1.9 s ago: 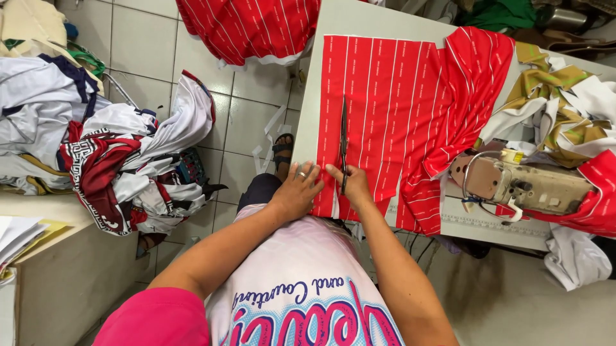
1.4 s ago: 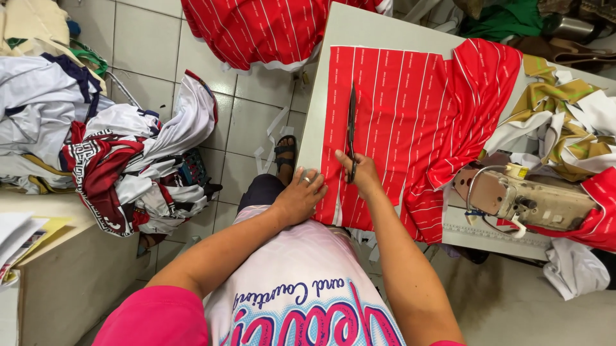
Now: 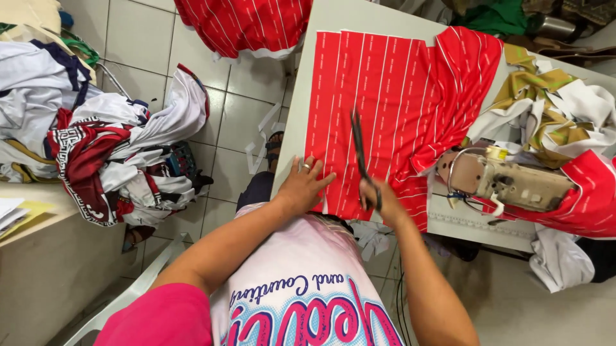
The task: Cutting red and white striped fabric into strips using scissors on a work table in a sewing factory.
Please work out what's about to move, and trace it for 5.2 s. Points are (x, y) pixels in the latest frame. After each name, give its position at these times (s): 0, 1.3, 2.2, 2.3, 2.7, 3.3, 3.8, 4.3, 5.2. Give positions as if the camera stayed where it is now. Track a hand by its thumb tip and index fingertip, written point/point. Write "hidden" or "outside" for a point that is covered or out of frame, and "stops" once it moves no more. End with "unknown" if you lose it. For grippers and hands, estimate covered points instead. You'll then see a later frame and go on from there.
black tailor's scissors: (362, 163) (354, 163) (360, 119) (362, 111) (361, 97) (370, 73) (376, 221) (399, 255) (377, 212)
left hand: (319, 199)/(330, 175) (317, 204)/(330, 181) (313, 200)/(328, 183) (313, 200)/(328, 183) (312, 199)/(328, 184) (314, 200)/(328, 183) (332, 200)/(347, 178) stops
right hand: (356, 182)/(359, 198) (339, 176)/(347, 191) (344, 135)/(353, 150) (345, 128)/(353, 143) (343, 111)/(353, 129) (357, 88)/(365, 108) (370, 235)/(374, 249) (397, 266)/(415, 282) (370, 228)/(376, 242)

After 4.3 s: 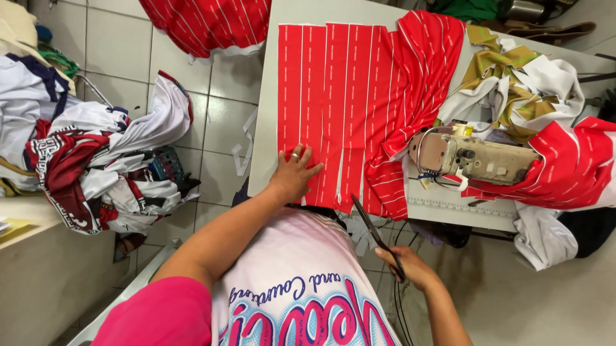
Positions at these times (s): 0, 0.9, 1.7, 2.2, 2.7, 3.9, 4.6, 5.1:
black tailor's scissors: (376, 237) (353, 196) (346, 161) (349, 140) (350, 119) (354, 63) (372, 204) (366, 165)
left hand: (309, 188)/(321, 165) (308, 190)/(321, 167) (309, 189)/(323, 167) (308, 188)/(321, 168) (308, 188)/(322, 167) (306, 188)/(320, 169) (326, 197)/(342, 176) (326, 196)/(342, 176)
right hand: (375, 248)/(393, 263) (347, 213)/(354, 227) (334, 178)/(344, 191) (334, 156)/(345, 170) (335, 135)/(347, 148) (339, 76)/(352, 95) (365, 218)/(370, 233) (350, 178)/(360, 192)

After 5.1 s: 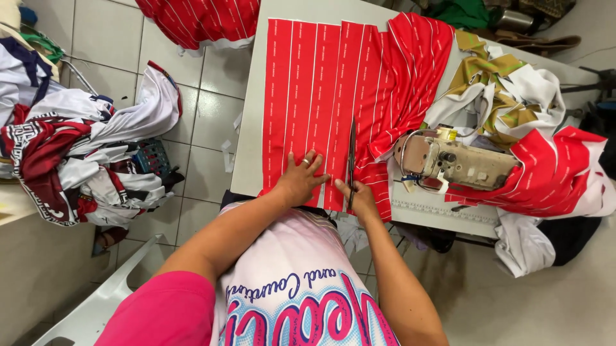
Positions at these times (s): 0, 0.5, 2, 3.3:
black tailor's scissors: (351, 166) (353, 137) (362, 78) (338, 228)
left hand: (310, 196)/(328, 177) (309, 197)/(326, 178) (303, 187)/(325, 179) (300, 183)/(276, 154)
right hand: (335, 179)/(345, 193) (338, 149)/(348, 165) (344, 93)/(355, 110) (321, 239)/(332, 251)

